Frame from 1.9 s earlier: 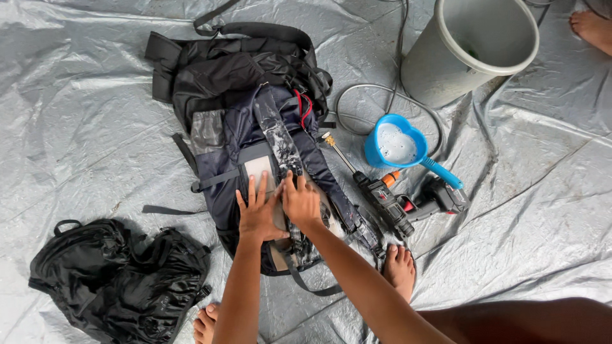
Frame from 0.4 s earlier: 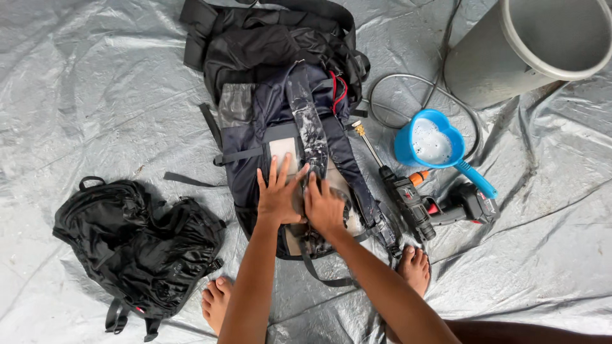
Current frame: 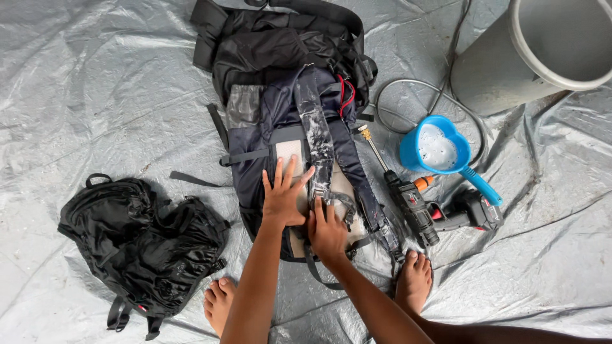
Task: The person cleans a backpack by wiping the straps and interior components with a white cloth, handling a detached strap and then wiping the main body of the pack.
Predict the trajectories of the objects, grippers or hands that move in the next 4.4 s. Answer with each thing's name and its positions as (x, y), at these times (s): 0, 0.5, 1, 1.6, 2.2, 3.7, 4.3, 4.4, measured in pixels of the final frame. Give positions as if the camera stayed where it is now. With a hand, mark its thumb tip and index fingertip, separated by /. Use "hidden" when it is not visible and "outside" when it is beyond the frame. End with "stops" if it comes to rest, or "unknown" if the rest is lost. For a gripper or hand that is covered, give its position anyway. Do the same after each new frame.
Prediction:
padded shoulder strap with beige lining: (319, 141) (319, 136) (315, 127) (321, 143) (320, 141) (317, 111) (325, 111) (327, 110)
small dark scrub brush: (326, 225) (323, 184) (328, 159) (330, 202) (329, 200) (327, 159) (321, 227) (328, 206)
left hand: (300, 216)/(314, 166) (307, 221)/(308, 172) (308, 223)/(311, 170) (303, 219)/(315, 168) (301, 217)/(316, 166) (320, 200)/(313, 171) (315, 178)/(319, 155) (316, 173)/(320, 151)
right hand: (311, 212)/(317, 199) (311, 170)/(321, 157) (316, 144)/(322, 130) (320, 188)/(329, 175) (318, 185)/(327, 172) (312, 152)/(321, 138) (309, 212)/(317, 199) (318, 191)/(328, 179)

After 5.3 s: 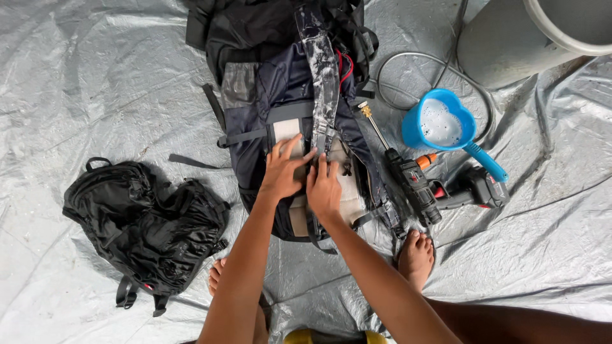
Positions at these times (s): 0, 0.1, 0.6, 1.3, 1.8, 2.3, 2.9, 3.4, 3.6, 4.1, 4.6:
small dark scrub brush: (322, 182) (318, 193) (317, 173) (317, 197) (315, 185) (318, 176) (321, 178) (317, 193) (316, 206) (320, 182) (322, 169)
left hand: (298, 178)/(316, 149) (301, 174)/(316, 157) (302, 197)/(304, 170) (295, 190)/(310, 159) (295, 190)/(308, 163) (295, 192)/(306, 165) (295, 190)/(311, 158) (294, 189)/(312, 154) (294, 187)/(312, 153) (297, 191)/(312, 155) (300, 189)/(310, 156)
right hand: (312, 169)/(321, 155) (309, 187)/(320, 168) (307, 164)/(317, 143) (307, 191)/(316, 171) (305, 176)/(316, 157) (308, 168)/(319, 148) (312, 170)/(326, 150) (309, 186)/(318, 166) (306, 200)/(315, 179) (310, 172)/(324, 153) (311, 159)/(328, 139)

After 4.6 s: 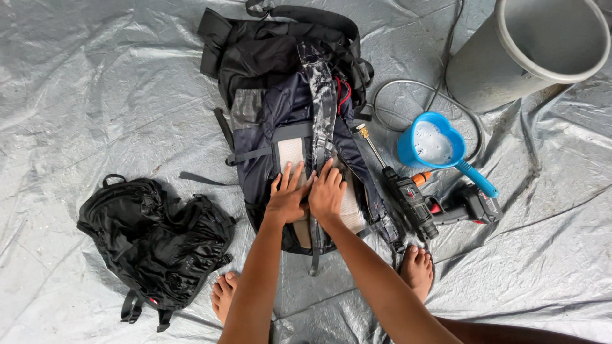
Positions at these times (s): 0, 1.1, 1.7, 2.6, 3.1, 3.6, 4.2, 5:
left hand: (305, 205)/(314, 175) (300, 205)/(314, 177) (302, 206)/(308, 175) (302, 199)/(300, 194) (304, 191)/(302, 196) (306, 193)/(308, 189) (302, 209)/(295, 207) (293, 207)/(293, 200)
right hand: (315, 177)/(330, 159) (313, 187)/(325, 168) (309, 190)/(318, 169) (321, 186)/(316, 179) (324, 189)/(312, 179) (321, 188)/(308, 172) (316, 181)/(318, 173) (316, 181)/(317, 176)

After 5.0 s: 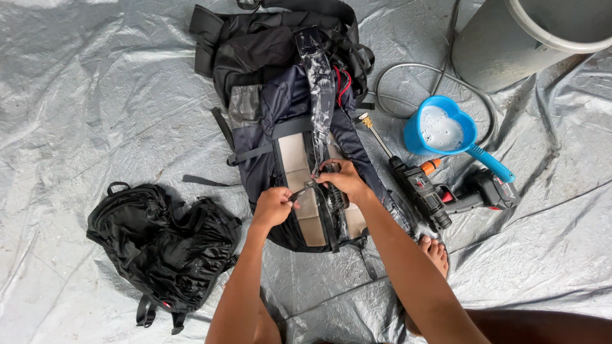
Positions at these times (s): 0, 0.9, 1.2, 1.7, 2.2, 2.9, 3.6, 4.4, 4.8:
padded shoulder strap with beige lining: (322, 98) (324, 102) (319, 100) (318, 109) (317, 121) (306, 123) (315, 123) (315, 101) (311, 98)
small dark scrub brush: (334, 184) (327, 178) (325, 178) (331, 184) (321, 173) (325, 152) (349, 192) (322, 170) (315, 164)
left hand: (295, 205)/(296, 198) (302, 186)/(295, 181) (312, 187)/(304, 187) (305, 178)/(301, 173) (294, 163)/(293, 149) (302, 169)/(309, 168) (311, 170)/(294, 152) (304, 153)/(313, 121) (310, 174)/(303, 172)
right hand: (317, 177)/(318, 172) (308, 160)/(312, 150) (297, 158)/(308, 151) (312, 163)/(320, 154) (296, 159)/(298, 141) (291, 136)/(314, 108) (310, 170)/(312, 171) (320, 176)/(326, 157) (314, 170)/(312, 150)

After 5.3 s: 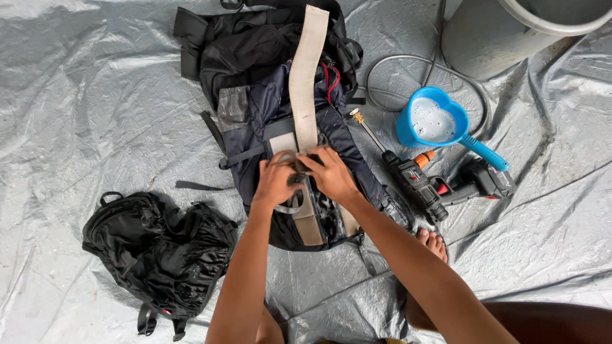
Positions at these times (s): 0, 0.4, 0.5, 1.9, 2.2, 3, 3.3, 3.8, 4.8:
small dark scrub brush: (308, 165) (312, 173) (311, 173) (306, 188) (312, 170) (304, 188) (304, 185) (310, 189) (305, 201)
left hand: (304, 187)/(299, 178) (303, 189)/(298, 183) (299, 186)/(296, 182) (280, 178)/(302, 167) (284, 179)/(303, 169) (286, 169)/(305, 158) (279, 177)/(304, 157) (280, 200)/(304, 165) (277, 196)/(305, 160)
right hand: (306, 166)/(299, 154) (309, 180)/(297, 173) (308, 183)/(297, 176) (293, 209)/(284, 206) (299, 190)/(293, 188) (299, 206)/(291, 205) (295, 208)/(291, 206) (297, 211)/(295, 209) (298, 222)/(286, 223)

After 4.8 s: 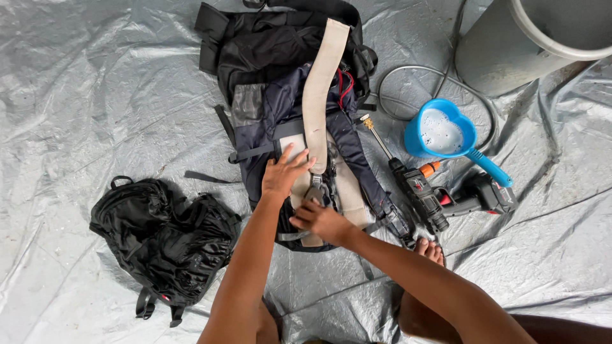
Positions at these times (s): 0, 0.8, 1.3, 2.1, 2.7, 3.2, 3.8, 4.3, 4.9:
small dark scrub brush: (312, 199) (325, 167) (327, 172) (313, 184) (330, 159) (332, 163) (311, 193) (309, 214) (323, 218)
left hand: (284, 192)/(315, 159) (284, 189)/(312, 158) (284, 195)/(314, 159) (284, 192)/(314, 157) (284, 192)/(312, 158) (283, 191)/(313, 157) (282, 191)/(314, 156) (288, 182)/(314, 156) (298, 184)/(314, 154)
right hand: (303, 219)/(292, 219) (309, 185)/(304, 182) (315, 190)/(308, 188) (308, 204)/(305, 204) (315, 175)/(307, 172) (322, 181)/(311, 176) (298, 212)/(291, 209) (299, 219)/(299, 209) (309, 232)/(317, 217)

